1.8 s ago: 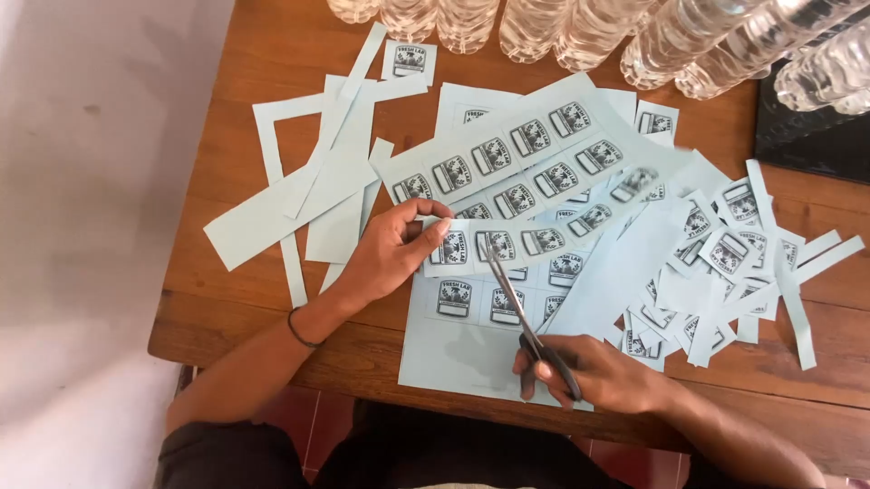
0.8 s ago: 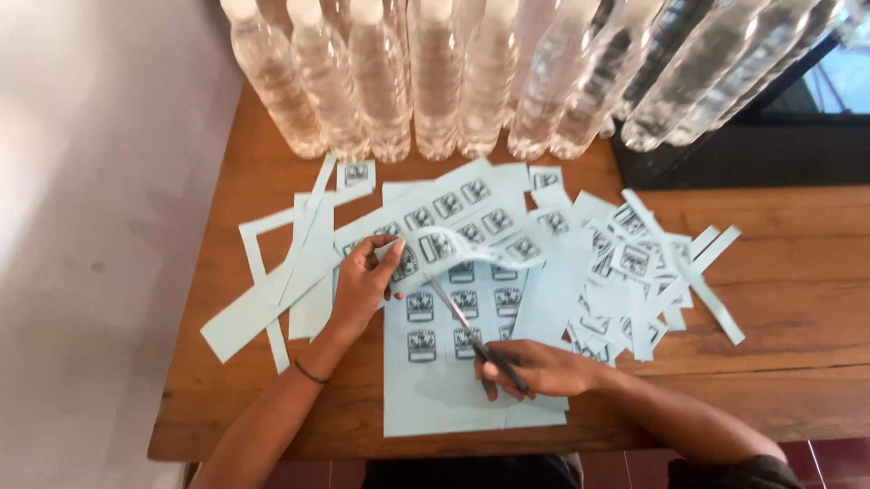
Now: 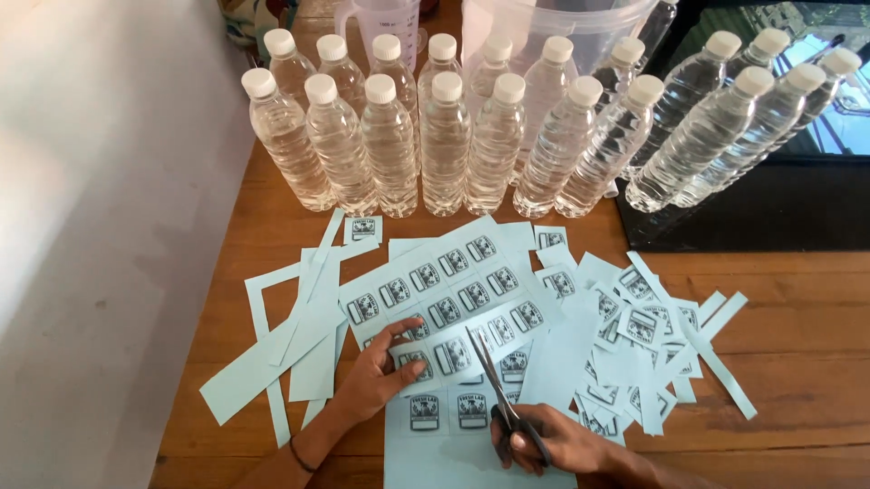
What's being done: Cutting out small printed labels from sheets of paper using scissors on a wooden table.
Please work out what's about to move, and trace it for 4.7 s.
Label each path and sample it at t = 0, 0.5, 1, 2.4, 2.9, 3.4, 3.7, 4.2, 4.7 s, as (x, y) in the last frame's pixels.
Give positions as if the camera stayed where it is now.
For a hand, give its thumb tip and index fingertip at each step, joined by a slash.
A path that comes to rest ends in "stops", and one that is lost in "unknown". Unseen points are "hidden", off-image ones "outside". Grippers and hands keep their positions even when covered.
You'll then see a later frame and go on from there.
black-handled scissors: (504, 405) (503, 404) (480, 437) (481, 426) (477, 433) stops
left hand: (421, 364)/(422, 326) (426, 359)/(425, 354) (404, 342)/(401, 354) (413, 358)/(416, 361) (428, 370)/(434, 387) (432, 374)/(433, 398) (431, 374)/(432, 396) (431, 376)/(420, 401) (428, 373)/(416, 400)
right hand: (512, 432)/(498, 448) (510, 435)/(492, 449) (484, 470)/outside (482, 442)/(482, 470) (478, 447)/(474, 478) (482, 445)/(479, 480) (481, 447)/(476, 480) (481, 452)/(484, 483) (480, 453)/(485, 483)

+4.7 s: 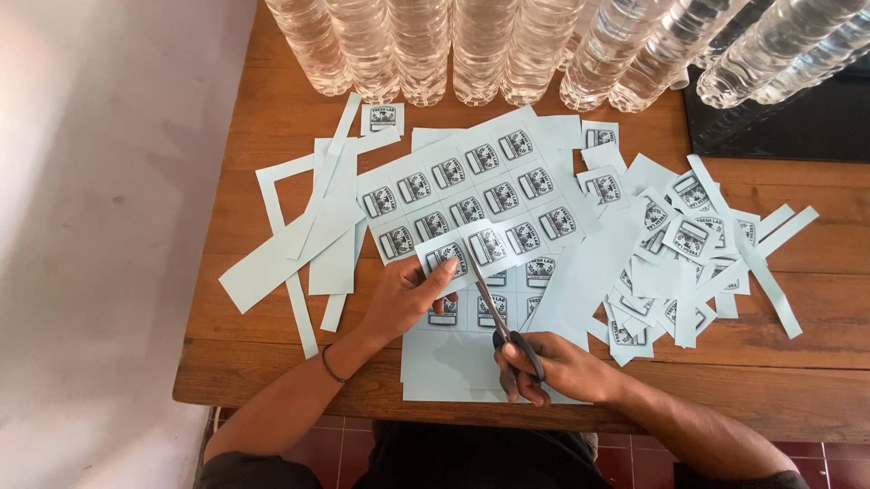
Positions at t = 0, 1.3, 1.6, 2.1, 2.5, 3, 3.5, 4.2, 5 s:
black-handled scissors: (502, 329) (488, 267) (489, 267) (490, 267) (490, 266) (490, 265) (491, 266) (489, 270) (491, 291)
light blue strip of printed labels: (498, 243) (507, 184) (508, 188) (511, 192) (509, 192) (510, 195) (513, 199) (525, 204) (524, 181)
left hand: (454, 266)/(439, 294) (441, 206)/(450, 222) (443, 210)/(452, 227) (446, 212)/(455, 229) (448, 211)/(455, 232) (454, 215)/(460, 235) (456, 217)/(461, 238) (485, 196)/(482, 184) (465, 164)/(464, 169)
right hand: (505, 347)/(506, 376) (485, 280)/(488, 312) (484, 278)/(486, 310) (486, 278)/(486, 311) (485, 280)/(490, 313) (487, 280)/(490, 310) (488, 279)/(490, 309) (485, 286)/(497, 323) (495, 319)/(514, 345)

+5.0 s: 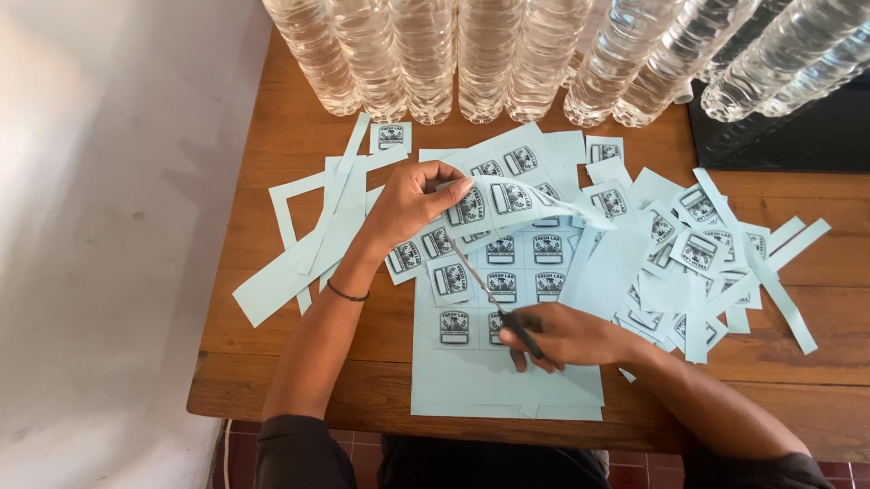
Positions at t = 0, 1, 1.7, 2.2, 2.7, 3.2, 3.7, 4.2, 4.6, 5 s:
black-handled scissors: (496, 307) (523, 325) (524, 323) (524, 323) (523, 325) stops
light blue strip of printed labels: (527, 200) (516, 251) (521, 251) (522, 250) (520, 251) (518, 254) stops
left hand: (469, 183)/(469, 187) (467, 253)/(469, 249) (474, 255)/(476, 248) (473, 253)/(476, 244) (472, 254)/(473, 247) (463, 264)/(465, 265) (468, 271)/(469, 273) (472, 272)/(473, 274) stops
right hand: (500, 335)/(519, 361) (533, 342)/(531, 382) (533, 336)/(529, 378) (535, 334)/(528, 377) (531, 338)/(530, 378) stops

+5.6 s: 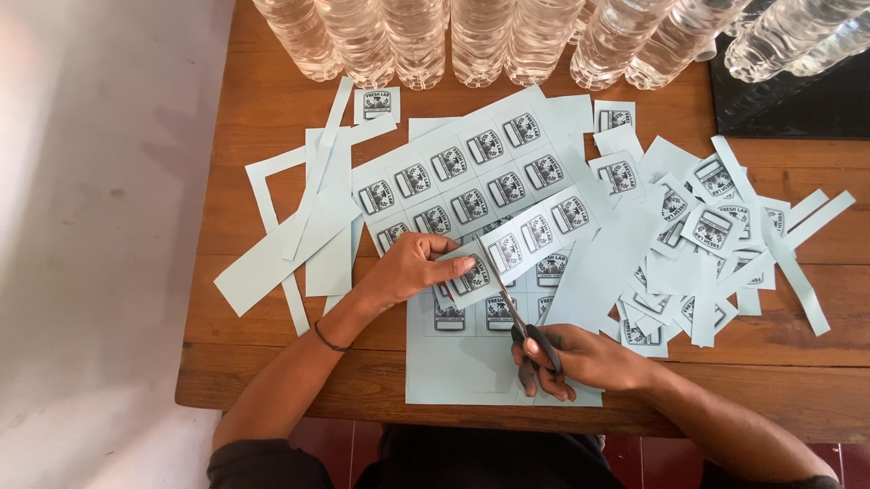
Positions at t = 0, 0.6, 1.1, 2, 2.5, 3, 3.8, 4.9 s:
black-handled scissors: (517, 318) (516, 318) (515, 319) (513, 319) (517, 323) (540, 300) (588, 268) (584, 215)
light blue strip of printed labels: (519, 242) (520, 243) (520, 245) (536, 234) (526, 232) (526, 232) (531, 206) (541, 215)
small cut-out label: hidden hidden hidden (473, 290) (468, 293) (368, 226) stops
left hand: (466, 264)/(467, 263) (464, 266)/(465, 267) (471, 270)/(473, 270) (473, 279)/(475, 280) (465, 279)/(464, 282) (490, 268)/(468, 222) (479, 253)/(476, 238) (494, 263)/(496, 272)
right hand: (522, 335)/(522, 374) (524, 339)/(526, 373) (523, 337)/(521, 372) (520, 337)/(521, 373) (520, 343)/(526, 376) (544, 319)/(538, 350) (557, 317)/(547, 294) (529, 209)/(537, 210)

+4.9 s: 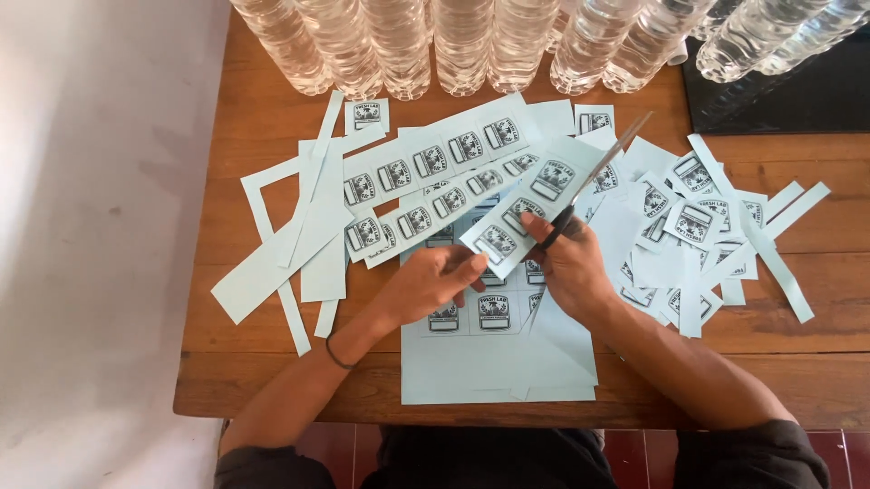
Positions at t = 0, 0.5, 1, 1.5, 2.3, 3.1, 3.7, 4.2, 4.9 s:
black-handled scissors: (568, 211) (545, 288) (500, 284) (497, 283) (497, 283) (497, 291) stops
light blue strip of printed labels: (527, 212) (489, 213) (494, 213) (495, 216) (493, 216) (490, 218) stops
left hand: (484, 259)/(487, 270) (439, 224)/(443, 249) (443, 228)/(444, 259) (446, 233)/(441, 267) (447, 233)/(442, 269) (450, 235)/(444, 271) (455, 238)/(446, 277) stops
right hand: (515, 207)/(524, 208) (556, 301)/(528, 339) (514, 292)/(490, 342) (511, 293)/(490, 343) (509, 293)/(492, 343) (498, 299)/(498, 347) (496, 298)/(499, 345) (498, 299)/(500, 344) (499, 308)/(500, 350)

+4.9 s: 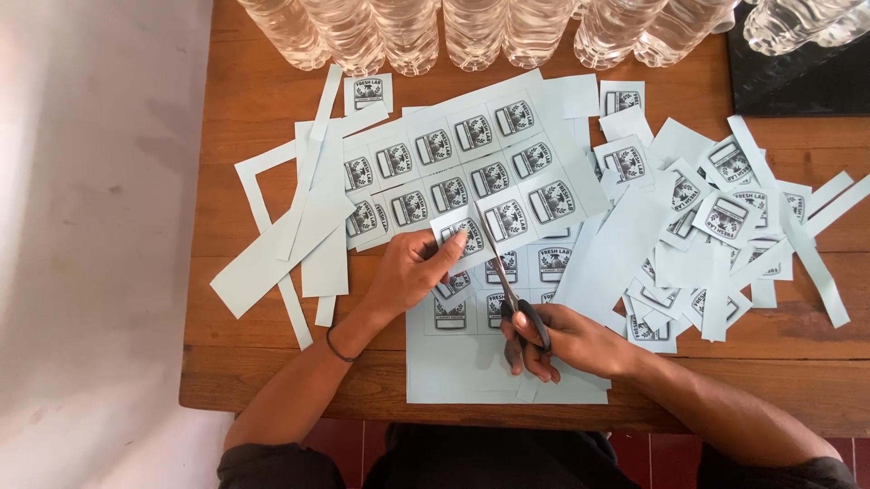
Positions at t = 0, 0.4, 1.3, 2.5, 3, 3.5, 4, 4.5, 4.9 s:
black-handled scissors: (510, 293) (510, 293) (510, 289) (514, 292) (531, 274) (538, 273) (528, 313) (530, 296) (533, 290)
light blue strip of printed labels: (506, 220) (507, 225) (529, 228) (524, 232) (524, 232) (517, 228) (500, 198) (512, 211) (510, 216)
small cut-out label: hidden hidden (474, 251) (450, 236) (368, 151) stops
left hand: (468, 239)/(456, 279) (473, 241)/(455, 284) (473, 254)/(448, 292) (450, 242)/(443, 272) (500, 252)/(475, 205) (497, 253)/(479, 216) (469, 201)/(467, 219) (487, 227)/(474, 246) (484, 226)/(471, 247)
right hand: (510, 310)/(510, 352) (510, 304)/(510, 347) (512, 300)/(506, 345) (514, 307)/(509, 346) (534, 291)/(517, 322) (542, 291)/(523, 318) (537, 330)/(522, 364) (538, 316)/(520, 351) (540, 306)/(523, 345)

